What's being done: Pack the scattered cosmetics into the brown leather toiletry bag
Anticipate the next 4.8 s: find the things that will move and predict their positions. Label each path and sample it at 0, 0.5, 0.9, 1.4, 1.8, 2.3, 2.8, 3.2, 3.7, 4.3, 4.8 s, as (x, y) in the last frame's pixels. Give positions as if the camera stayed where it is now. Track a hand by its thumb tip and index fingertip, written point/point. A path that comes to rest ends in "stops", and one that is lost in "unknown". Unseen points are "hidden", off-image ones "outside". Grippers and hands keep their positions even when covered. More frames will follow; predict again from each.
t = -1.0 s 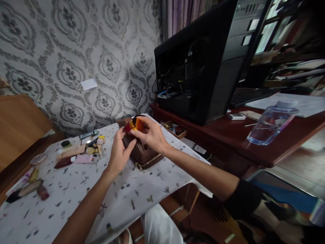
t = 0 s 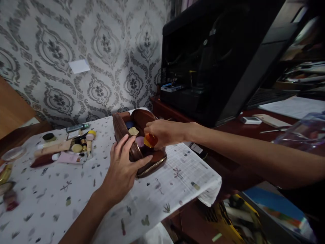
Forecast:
amber jar with orange lid: (150, 140) (144, 146) (143, 150) (142, 149) (141, 149) (142, 151) (142, 151) hidden hidden hidden hidden
long pink tube: (70, 158) (70, 158) (70, 158) (70, 158) (70, 158) (70, 158) (70, 158) (70, 158) (70, 158) (70, 158) (66, 164)
left hand: (133, 161)/(152, 156) (134, 162)/(152, 156) (134, 161)/(151, 156) (134, 161)/(150, 156) (134, 162)/(149, 156) (134, 161)/(148, 155) (133, 161)/(146, 155) (136, 160)/(142, 146) (100, 169)/(104, 154) (72, 162)/(73, 161) (64, 162)/(63, 159)
right hand: (155, 147)/(149, 140) (150, 150)/(145, 146) (148, 149)/(144, 148) (146, 152)/(142, 149) (147, 150)/(142, 148) (161, 145)/(162, 151) (160, 145)/(159, 148) (157, 149)/(149, 152) (137, 162)/(134, 159) (82, 178)/(77, 181) (79, 177)/(73, 180)

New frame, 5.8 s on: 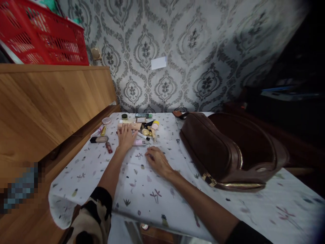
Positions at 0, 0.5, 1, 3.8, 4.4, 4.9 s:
pink jar with yellow lid: (155, 125) (155, 125) (155, 125) (165, 152) (162, 155) (161, 152)
wide beige tube: (132, 126) (126, 127) (125, 134) stops
left hand: (136, 131)/(131, 125) (137, 130)/(136, 129) (147, 133)/(148, 126) (168, 144)/(169, 147) (166, 152)/(165, 154) (165, 148)/(163, 153)
right hand: (148, 156)/(144, 156) (148, 156)/(144, 157) (148, 156)/(144, 156) (180, 136)/(169, 136) (168, 144)/(161, 151) (166, 144)/(161, 149)

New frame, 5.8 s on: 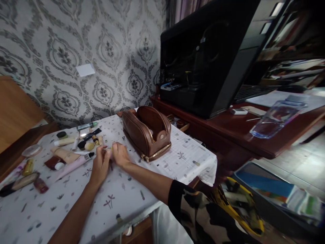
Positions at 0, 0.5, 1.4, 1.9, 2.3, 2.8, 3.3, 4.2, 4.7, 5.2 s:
pink jar with yellow lid: (110, 152) (110, 151) (112, 150) (115, 143) (140, 133) (165, 124) (151, 120) (148, 127) (147, 132) (147, 132)
left hand: (109, 150)/(108, 148) (112, 153)/(110, 149) (111, 153)/(108, 146) (111, 149)/(110, 138) (148, 142)/(151, 127) (141, 144)/(146, 131) (140, 146)/(145, 129) (142, 148)/(145, 131) stops
right hand: (113, 142)/(110, 150) (116, 140)/(112, 149) (113, 139)/(111, 148) (113, 141)/(115, 130) unknown

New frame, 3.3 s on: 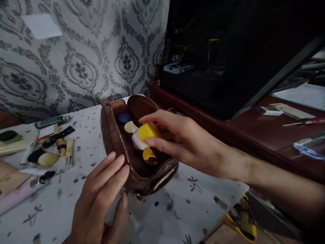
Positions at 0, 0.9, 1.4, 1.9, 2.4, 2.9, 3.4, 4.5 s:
pink jar with yellow lid: (145, 136) (139, 150) (135, 158) (135, 158) hidden hidden hidden hidden
left hand: (120, 187)/(129, 164) (123, 191)/(129, 167) (125, 187)/(132, 165) (126, 187)/(132, 163) (128, 181)/(139, 155) (86, 168)/(90, 146) (43, 163)/(53, 154) (54, 169)/(57, 159)
right hand: (146, 139)/(139, 125) (133, 157)/(133, 157) unknown

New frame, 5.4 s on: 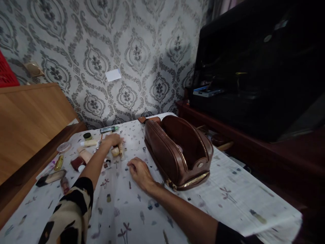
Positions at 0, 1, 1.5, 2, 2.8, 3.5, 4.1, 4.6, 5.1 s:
dark green bottle: (109, 129) (118, 129) (131, 143) (128, 140) (123, 139) (132, 138) (134, 154) (135, 167) (133, 181)
left hand: (123, 138)/(119, 138) (124, 135)/(127, 135) (135, 135)/(134, 131) (133, 142)/(132, 138) (114, 152)/(114, 139) (131, 141)/(130, 138) (129, 160)/(133, 152) (138, 171)/(135, 164) (136, 190)/(133, 180)
right hand: (131, 168)/(126, 167) (131, 169)/(125, 168) (130, 168)/(125, 168) (130, 168)/(125, 168) (130, 168)/(125, 168) (130, 167)/(125, 167) (140, 154)/(137, 149) (137, 156)/(133, 155) (137, 174)/(138, 177)

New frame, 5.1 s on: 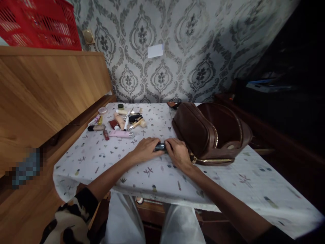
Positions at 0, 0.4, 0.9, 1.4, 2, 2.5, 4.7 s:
dark green bottle: (160, 146) (161, 156) (162, 171) (164, 179) (159, 167) (162, 152) (170, 137)
left hand: (163, 152)/(160, 146) (164, 164)/(161, 154) (156, 175)/(160, 164) (155, 182)/(157, 170) (146, 163)/(145, 171) (158, 158)/(154, 152) (168, 140)/(164, 136)
right hand: (165, 142)/(164, 145) (165, 155)/(163, 151) (172, 178)/(167, 166) (174, 188)/(177, 178) (181, 143)/(175, 145) (173, 134)/(173, 138) unknown

